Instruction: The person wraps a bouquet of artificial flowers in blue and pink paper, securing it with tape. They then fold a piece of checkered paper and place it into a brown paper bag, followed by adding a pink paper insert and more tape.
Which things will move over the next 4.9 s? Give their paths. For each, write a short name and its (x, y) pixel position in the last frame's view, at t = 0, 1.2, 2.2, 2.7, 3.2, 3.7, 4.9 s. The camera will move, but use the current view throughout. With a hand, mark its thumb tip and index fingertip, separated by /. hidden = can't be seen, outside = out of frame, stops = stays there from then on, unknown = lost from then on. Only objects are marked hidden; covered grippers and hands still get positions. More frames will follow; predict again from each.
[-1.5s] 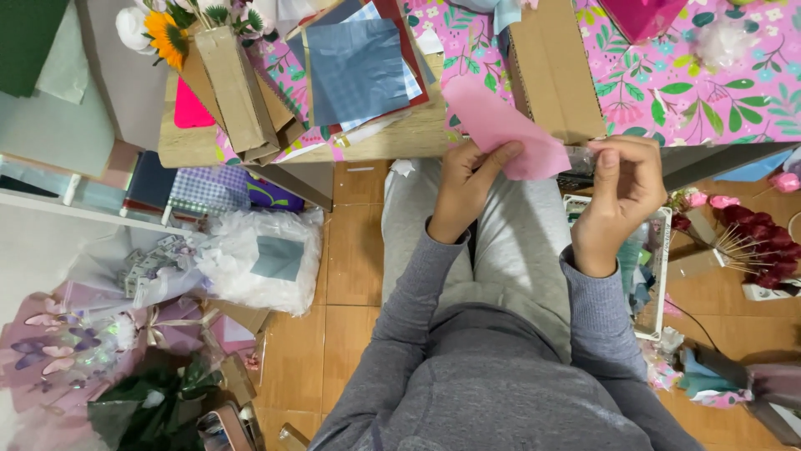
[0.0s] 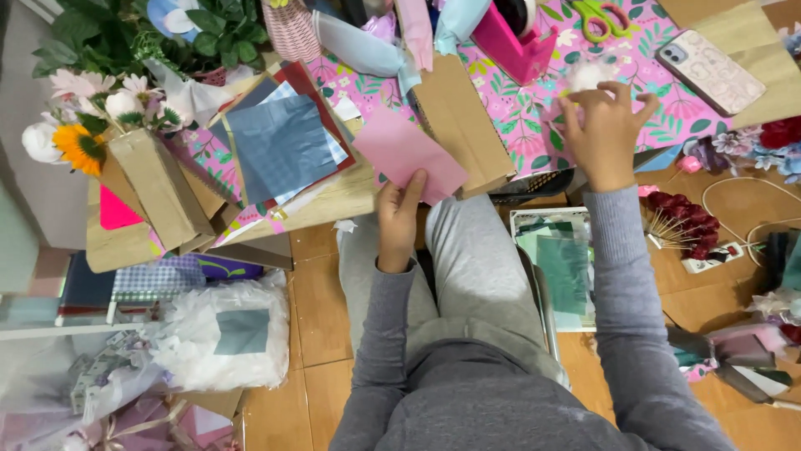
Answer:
plain pink paper square: (408, 153) (292, 133) (287, 145) (307, 127) (357, 144) (368, 223) (360, 230)
left hand: (421, 175)/(426, 183) (256, 156)/(229, 131) (292, 177)/(257, 174) (297, 172)/(284, 166) (325, 176)/(328, 173) (343, 192)/(347, 192) (336, 204)/(344, 199)
right hand: (558, 100)/(566, 101) (308, 133)/(324, 139) (301, 129)/(316, 131) (320, 140)/(323, 134) (370, 154)/(381, 131) (349, 192)/(352, 181) (346, 197)/(348, 188)

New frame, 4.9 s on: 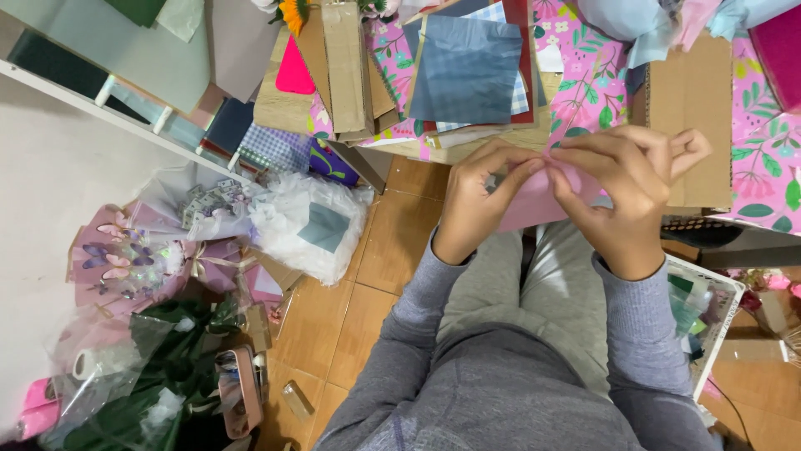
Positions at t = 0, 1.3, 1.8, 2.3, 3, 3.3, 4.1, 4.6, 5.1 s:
plain pink paper square: (538, 199) (461, 62) (444, 73) (461, 74) stops
pink wrapping paper with gold edge: (695, 20) (695, 20) outside outside outside outside outside outside outside
strip of clear tape: hidden hidden hidden hidden hidden hidden (662, 30) outside outside
left hand: (536, 164)/(543, 161) (505, 92)/(502, 53) (549, 67)/(537, 18) (673, 68)/(691, 39) (661, 70)/(687, 39) (666, 64)/(689, 37) (646, 32)/(643, 30) outside outside
right hand: (550, 161)/(559, 153) (647, 49)/(727, 19) (710, 21)/(713, 35) outside/(749, 16) outside outside (683, 21)/(690, 13) outside outside

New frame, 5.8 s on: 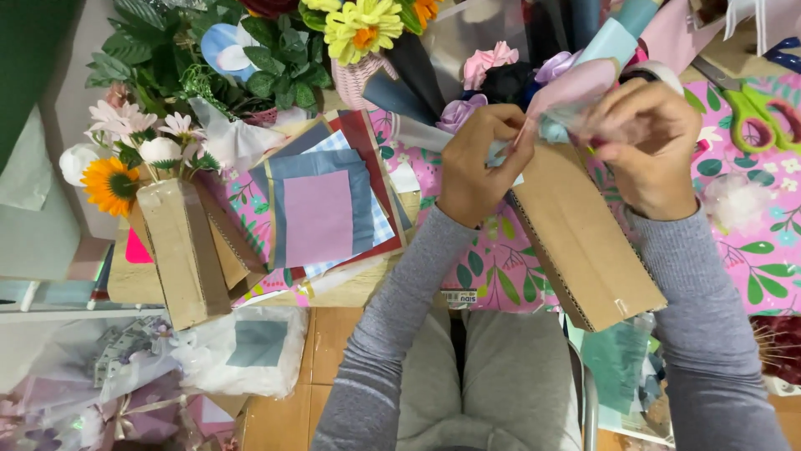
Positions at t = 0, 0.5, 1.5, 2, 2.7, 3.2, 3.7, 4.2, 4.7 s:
pink wrapping paper with gold edge: (571, 88) (572, 79) (511, 55) (448, 29) (521, 54) (518, 58) (522, 68) (578, 79) (619, 108)
strip of clear tape: (569, 125) (589, 131) (511, 134) (525, 126) (800, 172) (744, 200) hidden hidden hidden
left hand: (533, 130)/(515, 146) (523, 124)/(524, 114) (428, 98)/(428, 98) (391, 97)/(391, 94) (441, 103)/(445, 102) (449, 101)/(452, 104) (457, 100)/(460, 104) (515, 117)/(511, 110) (561, 171)/(558, 152)
right hand: (594, 144)/(611, 116) (631, 105)/(651, 93) (542, 156)/(539, 151) (596, 143)/(596, 150) outside (756, 207)/(749, 205) (745, 185)/(764, 206) (741, 179)/(774, 163) (573, 174)/(567, 183)

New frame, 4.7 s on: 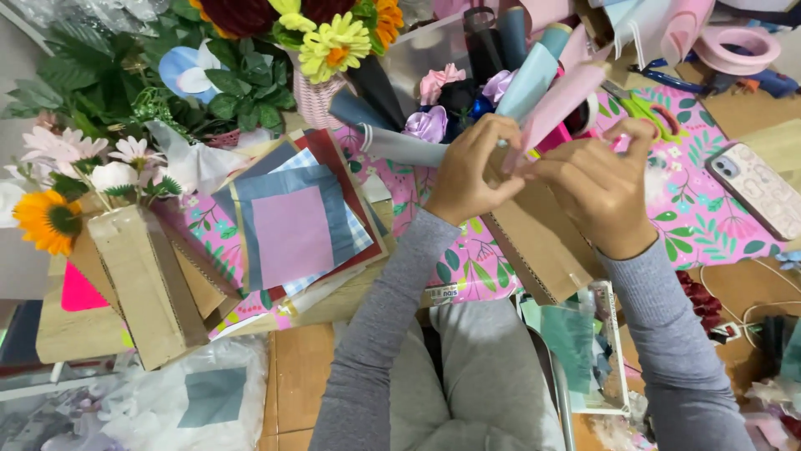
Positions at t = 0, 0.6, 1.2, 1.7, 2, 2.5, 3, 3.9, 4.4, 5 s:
pink wrapping paper with gold edge: (558, 106) (548, 125) (579, 154) (592, 168) (583, 173) (591, 171) (595, 159) (594, 112) (527, 98) (569, 114)
strip of clear tape: hidden hidden (624, 99) (641, 107) (652, 119) (669, 137) (683, 153) hidden hidden hidden
left hand: (516, 165)/(514, 148) (517, 166)/(525, 171) (539, 178)/(536, 188) (540, 177)/(543, 187) (540, 182)/(545, 188) (539, 172)/(541, 182) (530, 163)/(535, 173) (506, 136)/(503, 138) (479, 117)/(474, 122) (504, 160)/(499, 149)
right hand: (532, 161)/(527, 170) (579, 130)/(585, 140) (663, 73)/(668, 90) (721, 59)/(695, 65) unknown

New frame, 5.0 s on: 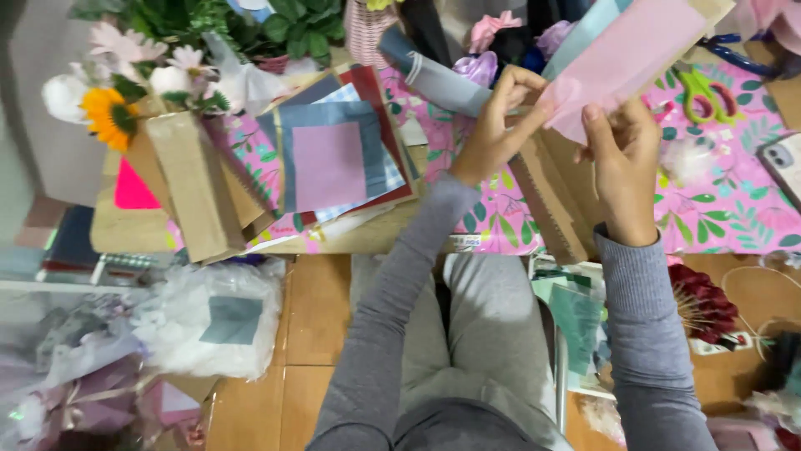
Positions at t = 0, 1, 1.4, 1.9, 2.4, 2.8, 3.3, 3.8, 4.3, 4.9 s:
pink wrapping paper with gold edge: (626, 56) (313, 157) (318, 134) (322, 151) (316, 147) (328, 161) stops
rose bouquet in cardboard holder: (557, 169) (557, 169) (557, 169) (557, 169) (557, 169) (557, 169) (550, 163) (591, 168) (551, 75) (521, 85)
left hand: (549, 104)/(545, 94) (316, 205)/(286, 201) (327, 169)/(319, 155) (357, 166)/(343, 137) (332, 173)/(306, 147) (337, 176)/(312, 146) (533, 168)/(501, 147) (587, 139)/(566, 112) (547, 52)/(532, 41) (523, 59)/(515, 53)
right hand: (590, 103)/(596, 125) (348, 139)/(371, 143) (360, 131)/(391, 152) (304, 177)/(299, 144) (322, 160)/(330, 114) (486, 195)/(564, 130) (516, 221)/(597, 167) (641, 107)/(633, 74) (601, 20)/(588, 23) (582, 54)/(571, 59)

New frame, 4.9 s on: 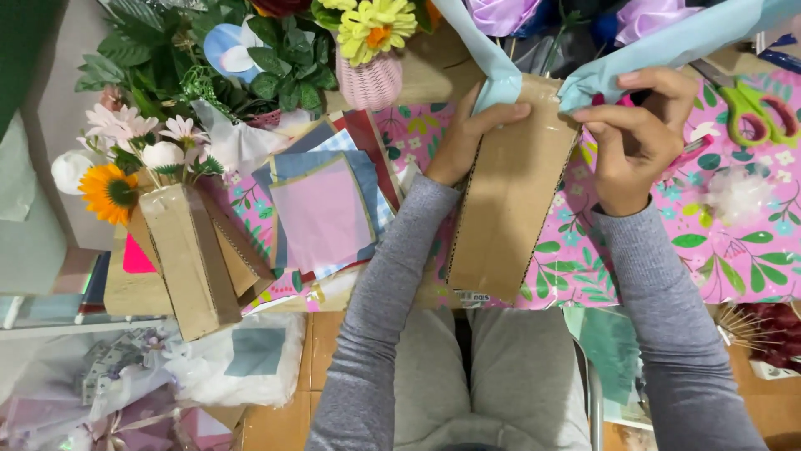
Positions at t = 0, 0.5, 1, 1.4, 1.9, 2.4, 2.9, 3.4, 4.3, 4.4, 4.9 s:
rose bouquet in cardboard holder: (522, 140) (521, 140) (524, 143) (520, 141) (556, 175) (562, 168) (536, 151) (534, 159) (554, 177) (558, 172) (530, 140)
left hand: (524, 108)/(516, 97) (520, 110)/(516, 98) (523, 112)/(523, 104) (513, 113)/(516, 102) (550, 175)/(535, 119) (539, 162)/(533, 122) (529, 137)/(524, 100) (522, 136)/(529, 108) (553, 150)/(550, 117) (559, 143)/(554, 115) (529, 107)/(519, 86)
right hand: (592, 104)/(581, 108) (611, 124)/(592, 121) (661, 139)/(631, 137) (705, 87)/(710, 46) (668, 99)/(665, 68) (625, 106)/(638, 78) (609, 92)/(624, 66) (649, 82)/(670, 59) (772, 88)/(797, 74) (793, 98)/outside (752, 85)/outside

